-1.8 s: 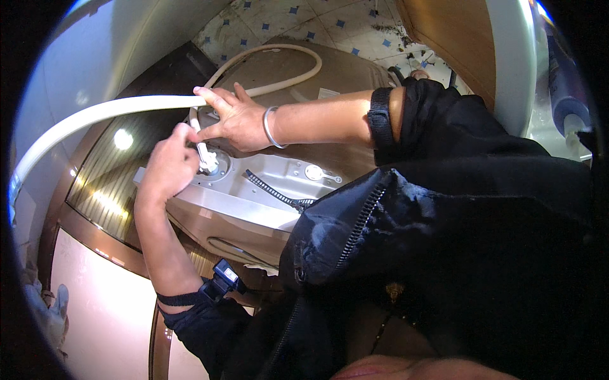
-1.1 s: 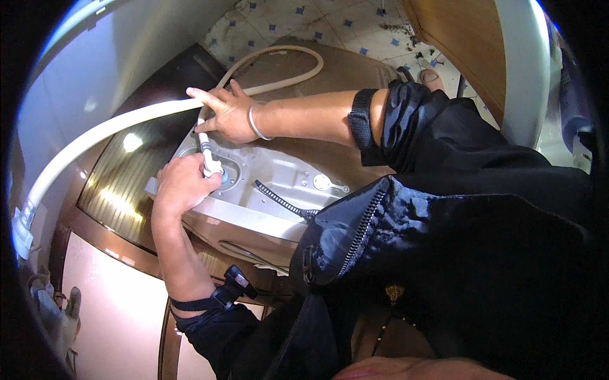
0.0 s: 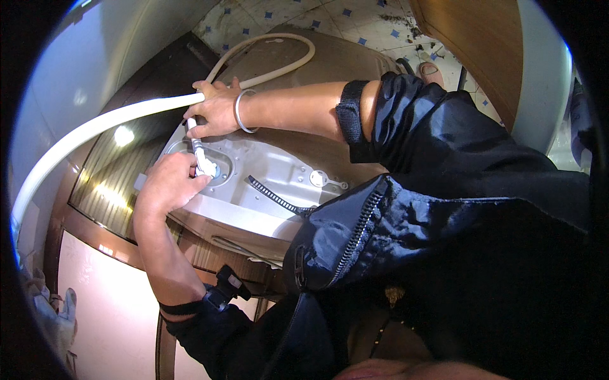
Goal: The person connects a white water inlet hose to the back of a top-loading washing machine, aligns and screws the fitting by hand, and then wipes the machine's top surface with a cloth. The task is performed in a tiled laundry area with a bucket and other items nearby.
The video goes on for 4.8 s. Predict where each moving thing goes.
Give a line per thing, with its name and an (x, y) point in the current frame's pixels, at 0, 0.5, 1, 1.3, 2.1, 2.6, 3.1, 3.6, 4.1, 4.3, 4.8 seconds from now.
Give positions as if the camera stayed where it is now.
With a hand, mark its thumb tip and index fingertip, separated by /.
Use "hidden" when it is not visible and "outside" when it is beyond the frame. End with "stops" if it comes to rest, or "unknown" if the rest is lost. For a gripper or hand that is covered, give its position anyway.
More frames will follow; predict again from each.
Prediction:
white water inlet hose: (196, 142) (198, 140) (199, 144) (196, 131) (192, 124) (189, 128) (190, 127) (196, 131) stops
left hand: (203, 179)/(198, 174) (181, 162)/(181, 154) (189, 165)/(191, 165) (197, 164)/(190, 162) (203, 163)/(189, 135) (192, 160)/(182, 138) (204, 172)/(187, 137) (216, 174)/(212, 152) (214, 175)/(198, 142) (213, 173)/(199, 144) (212, 176)/(198, 137)
right hand: (192, 140)/(189, 119) (192, 142)/(192, 118) (190, 144)/(190, 115) (201, 155)/(194, 112) (219, 101)/(202, 98) (230, 91)/(201, 91) (201, 102)/(200, 92) (185, 117)/(204, 88) (187, 112)/(202, 90) (187, 121)/(199, 89) (188, 120)/(202, 89)

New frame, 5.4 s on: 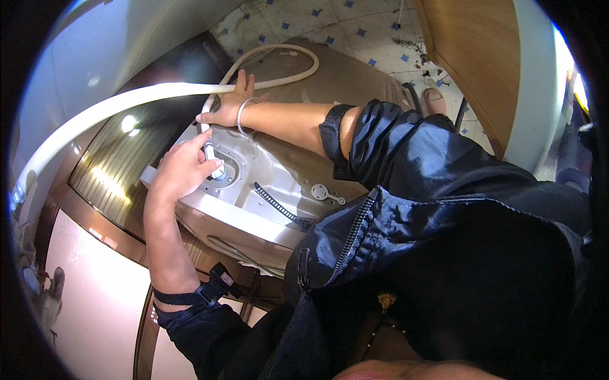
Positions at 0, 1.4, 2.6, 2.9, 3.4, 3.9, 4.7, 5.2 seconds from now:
left hand: (217, 161)/(210, 135) (213, 174)/(202, 167) (215, 177)/(205, 148) (199, 175)/(205, 141) (202, 160)/(195, 157) (205, 121)/(210, 108) (204, 111)/(206, 109) (216, 107)/(211, 101)
right hand: (199, 125)/(219, 94) (199, 125)/(206, 107) (201, 142)/(208, 103) (199, 141)/(208, 104) (198, 141)/(208, 104) (204, 144)/(208, 110) (232, 121)/(236, 94) (199, 102)/(203, 95)

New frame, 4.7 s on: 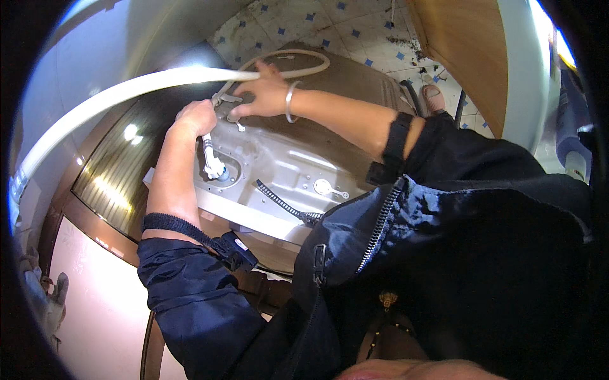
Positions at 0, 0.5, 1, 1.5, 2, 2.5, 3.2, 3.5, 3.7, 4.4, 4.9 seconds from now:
white water inlet hose: (207, 139) (207, 141) (206, 134) (215, 99) (207, 129) (207, 130) (219, 95) (217, 96) (216, 97) (170, 140) (195, 144)
left hand: (205, 114)/(207, 113) (217, 110)/(212, 105) (205, 111)/(206, 110) (207, 110)/(205, 108) (205, 111)/(205, 109) (205, 110)/(206, 108) (208, 108)/(206, 104) (209, 107)/(202, 104) (210, 109)/(203, 110) (191, 105)/(181, 109) (190, 118)/(180, 115)
right hand: (233, 122)/(236, 96) (198, 98)/(202, 90) (225, 177)/(207, 168) (225, 174)/(217, 170) (226, 175)/(210, 168) (229, 170)/(211, 170) (225, 163)/(206, 171) (206, 165)/(191, 164) (212, 166)/(190, 165) (201, 143)/(177, 151) (216, 150)/(192, 158)

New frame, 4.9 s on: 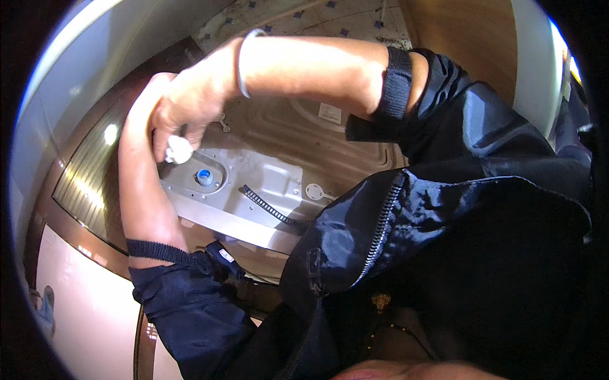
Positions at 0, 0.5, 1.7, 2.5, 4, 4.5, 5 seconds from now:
white water inlet hose: (177, 146) (205, 163) (204, 172) (172, 126) (178, 144) stops
left hand: (172, 118)/(162, 116) (217, 101)/(217, 85) (220, 102)/(219, 94) (169, 95)/(170, 71) (165, 120)/(166, 113) (166, 120)/(168, 116) (167, 120)/(171, 117)
right hand: (198, 153)/(173, 161) (216, 169)/(194, 164) (217, 186)/(194, 167) (202, 178)/(183, 174) (209, 175)/(192, 178) (207, 186)/(192, 179) (208, 187)/(207, 157)

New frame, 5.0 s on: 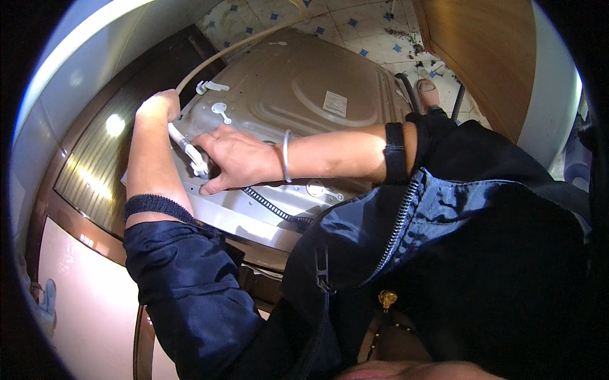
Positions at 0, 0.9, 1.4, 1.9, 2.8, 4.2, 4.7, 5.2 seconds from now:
right hand: (206, 179)/(205, 148) (208, 174)/(202, 153) (206, 182)/(210, 156) (194, 156)/(194, 132) (207, 173)/(187, 170) (213, 178)/(190, 168) (212, 171)/(194, 170) (209, 176)/(192, 159)

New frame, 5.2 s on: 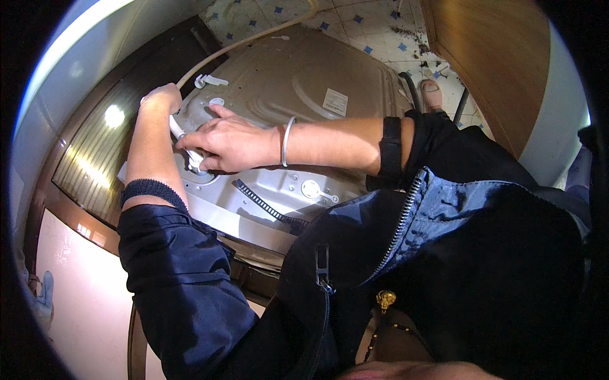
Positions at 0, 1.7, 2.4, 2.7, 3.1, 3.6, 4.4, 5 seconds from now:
white water inlet hose: (176, 130) (177, 130) (178, 131) (177, 129) (178, 130) (182, 127) (188, 124) (188, 123)
right hand: (204, 172)/(187, 154) (201, 180)/(202, 150) (202, 183)/(206, 153) (200, 175)/(204, 150) (206, 176)/(202, 151) (204, 177)/(209, 155) stops

